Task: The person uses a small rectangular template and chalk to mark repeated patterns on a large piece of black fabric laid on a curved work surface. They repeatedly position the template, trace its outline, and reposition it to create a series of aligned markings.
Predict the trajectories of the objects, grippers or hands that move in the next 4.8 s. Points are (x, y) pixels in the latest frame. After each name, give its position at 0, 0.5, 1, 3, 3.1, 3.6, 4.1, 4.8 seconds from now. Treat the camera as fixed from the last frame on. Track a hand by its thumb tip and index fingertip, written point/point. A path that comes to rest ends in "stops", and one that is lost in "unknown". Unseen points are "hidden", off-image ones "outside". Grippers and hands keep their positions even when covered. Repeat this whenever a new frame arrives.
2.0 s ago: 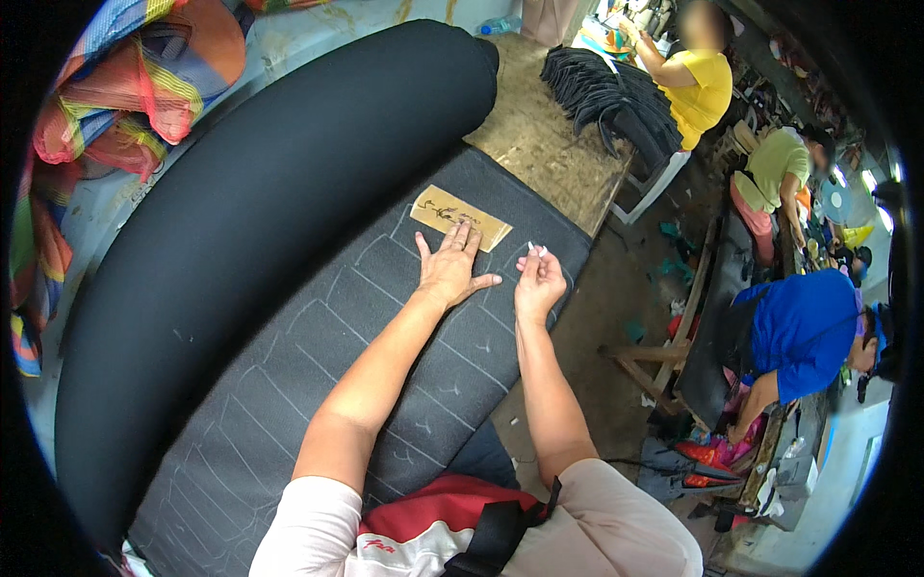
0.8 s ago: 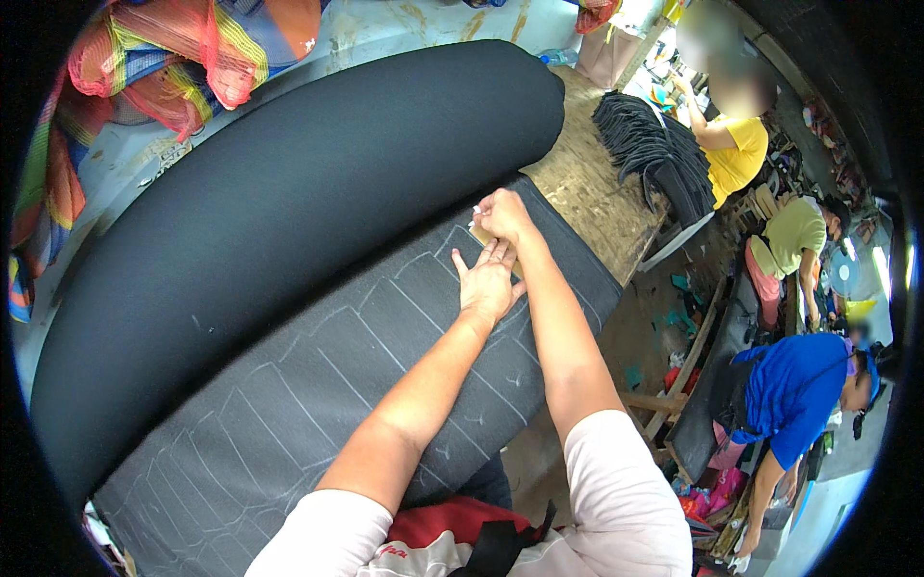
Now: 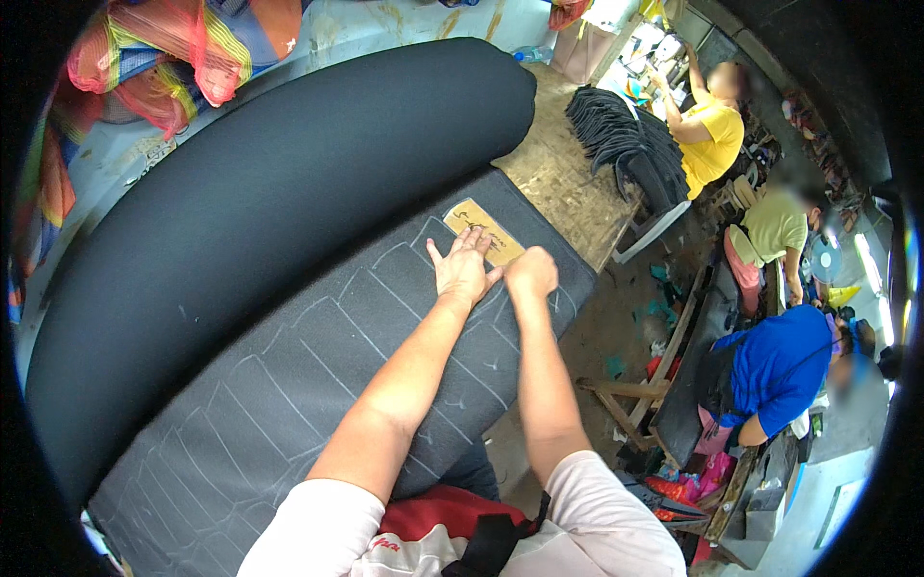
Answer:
cardboard pattern template: (484, 232) (370, 307) (169, 561) (183, 571) (183, 571) (180, 542) stops
small white chalk: (521, 248) (518, 269) (522, 259) (196, 494) (196, 494) (194, 483) stops
left hand: (499, 270)/(486, 236) (387, 354)/(360, 312) (178, 548)/(169, 565) (181, 552)/(173, 565) (180, 552)/(173, 565) (200, 539)/(159, 546) outside (185, 536)/(171, 541)
right hand: (518, 261)/(524, 264) (518, 270)/(516, 272) (514, 262)/(521, 257) (200, 498)/(204, 492) (200, 497)/(203, 490) (196, 487)/(196, 480) stops

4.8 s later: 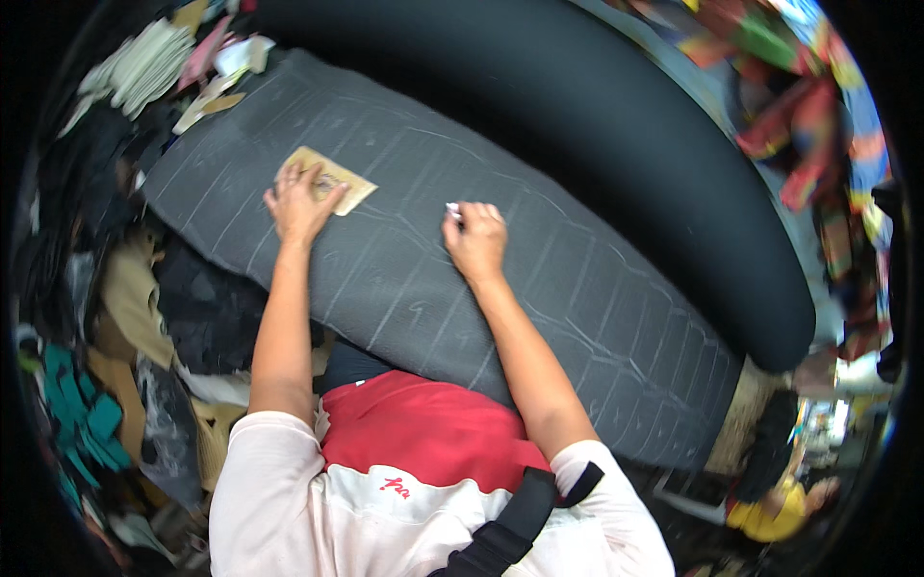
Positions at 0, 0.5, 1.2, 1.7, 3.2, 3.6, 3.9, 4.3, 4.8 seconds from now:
cardboard pattern template: (326, 180) (314, 173) (326, 155) (306, 188) (297, 193) stops
small white chalk: (453, 209) (540, 275) (657, 338) (645, 368) (527, 239) (602, 282) (660, 305) (649, 326) (649, 324)
left hand: (344, 189)/(316, 168) (328, 179)/(304, 157) (343, 160)/(313, 137) (320, 191)/(290, 168) (305, 195)/(296, 169) unknown
right hand: (453, 215)/(458, 212) (539, 282)/(546, 280) (655, 339)/(660, 340) (645, 365)/(648, 365) (529, 242)/(532, 244) (606, 279)/(607, 280) (662, 307)/(660, 307) (651, 324)/(651, 329) (650, 323)/(651, 328)

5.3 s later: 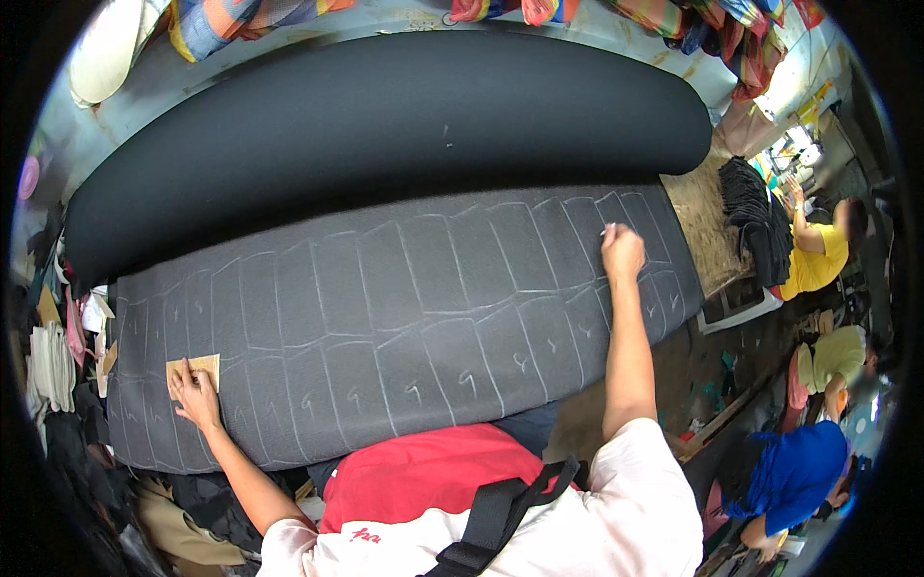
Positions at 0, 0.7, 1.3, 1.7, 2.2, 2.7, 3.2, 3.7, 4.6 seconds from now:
cardboard pattern template: (193, 375) (216, 355) (232, 345) (308, 380) (297, 466) (277, 473) (211, 492) (164, 387) (222, 441)
small white chalk: (605, 231) (573, 250) (620, 244) (676, 248) (697, 273) (717, 299) (736, 326) (529, 90) (581, 272)
dark chalk-marked fabric sheet: (404, 320) (420, 311) (428, 317) (444, 335) (466, 370) (432, 357) (432, 357) (432, 357) (361, 344)
small tan card: hidden hidden (175, 435) (175, 435) (175, 435) (175, 435) (175, 435) (110, 363) (121, 345)
left hand: (199, 371)/(181, 359) (223, 343)/(195, 337) (230, 316)/(201, 291) (323, 361)/(270, 314) (282, 432)/(305, 454) (281, 446)/(293, 433) (180, 488)/(183, 476) (133, 371)/(132, 388) (204, 418)/(194, 422)
right hand: (612, 225)/(613, 232) (572, 250)/(578, 252) (619, 244)/(623, 249) (674, 246)/(678, 253) (714, 299)/(715, 308) (646, 343)/(637, 338) (731, 322)/(725, 331) (535, 93)/(534, 83) (585, 266)/(586, 265)

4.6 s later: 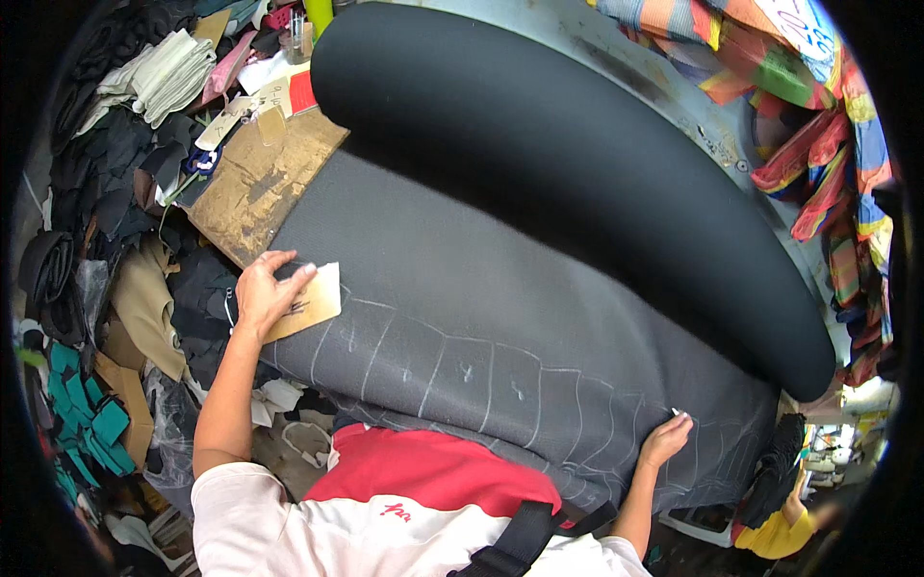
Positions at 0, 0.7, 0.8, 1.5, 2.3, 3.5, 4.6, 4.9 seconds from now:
cardboard pattern template: (305, 300) (348, 222) (335, 202) (337, 190) (331, 189) (327, 186) stops
small white chalk: (677, 413) (711, 120) (713, 120) (494, 149) (327, 220) (534, 15) outside outside
dark chalk-marked fabric sheet: (484, 325) (461, 282) stops
large black fabric roll: (606, 166) (603, 127) (598, 123) (578, 119) (578, 119) (566, 107) (593, 120) (598, 119)
blue-handled scissors: (204, 160) (204, 160) (204, 160) (204, 160) (204, 160) (204, 160) (214, 128) (263, 90)
left hand: (312, 267)/(289, 258) (335, 206)/(343, 199) (325, 191)/(330, 183) (418, 203)/(370, 186) (406, 224)/(389, 202) (410, 200)/(359, 182) (176, 120)/(170, 107) (230, 149)/(232, 141)
right hand: (684, 412)/(682, 411) (717, 118)/(723, 130) (717, 115)/(723, 129) (503, 144)/(502, 140) (332, 221)/(328, 219) (541, 12)/(547, 12) outside outside

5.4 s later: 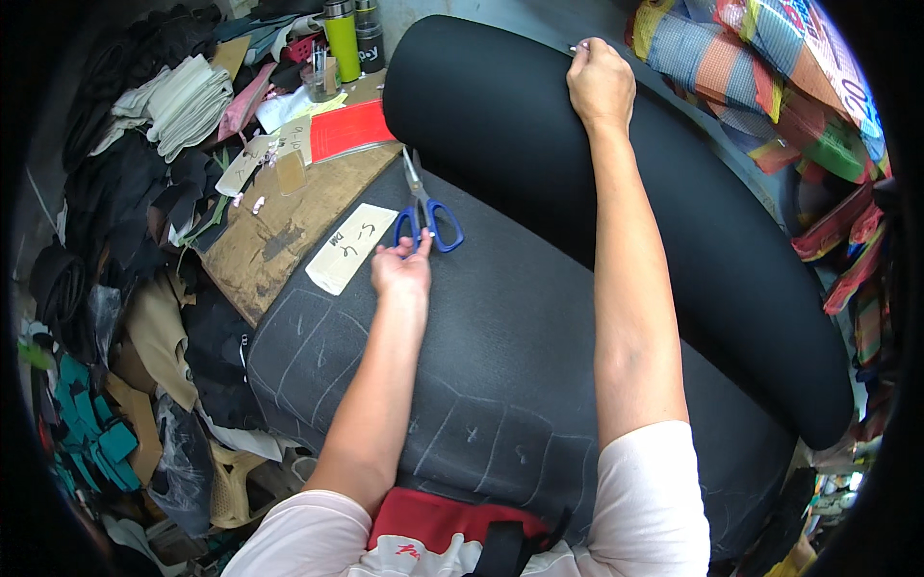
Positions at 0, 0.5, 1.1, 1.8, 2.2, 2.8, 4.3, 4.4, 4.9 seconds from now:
small white chalk: (576, 48) (573, 50) (480, 199) (481, 254) (483, 254) (509, 272) (501, 249) (498, 250) (456, 245)
blue-handled scissors: (422, 211) (488, 207) (490, 215) (493, 224) stops
left hand: (386, 245)/(376, 246) (503, 214)/(492, 202) (459, 212)/(465, 189) (468, 256)/(480, 239) (463, 245)/(475, 225) (489, 265)/(496, 218) (237, 149)/(237, 130) (272, 149)/(262, 139) (411, 275)/(376, 244)
right hand: (582, 44)/(585, 50) (581, 46)/(585, 49) (496, 207)/(496, 191) (474, 268)/(484, 243) (497, 264)/(509, 235) (509, 281)/(504, 252) (493, 256)/(498, 244) (494, 254)/(494, 247) (455, 248)/(454, 244)

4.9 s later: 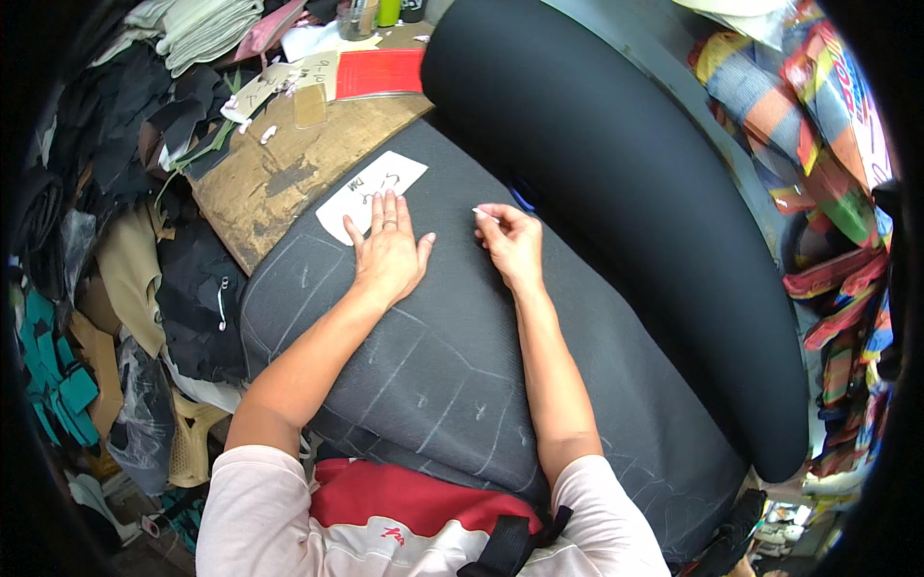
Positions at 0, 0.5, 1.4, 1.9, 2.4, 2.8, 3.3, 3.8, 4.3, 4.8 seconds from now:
cardboard pattern template: (371, 195) (360, 195) (368, 191) (369, 195) (368, 191) (378, 181) (364, 187) (435, 207) (402, 226) (404, 224)
small white chalk: (479, 212) (402, 144) hidden hidden hidden (333, 192) (420, 193) (511, 200) (438, 189) (439, 169)
left hand: (427, 235)/(393, 197) (431, 240)/(396, 199) (385, 129)/(377, 150) (383, 132)/(375, 154) (382, 138)/(378, 156) (393, 245)/(388, 207) (404, 225)/(393, 194) (411, 195)/(424, 189) (385, 246)/(405, 199) (389, 243)/(408, 200)
right hand: (479, 215)/(477, 211) (400, 142)/(402, 137) (361, 246)/(363, 244) (377, 236)/(377, 237) (366, 247)/(365, 243) (335, 198)/(335, 196) (430, 128)/(433, 127) (504, 198)/(506, 188) (424, 234)/(440, 188) (443, 164)/(444, 160)

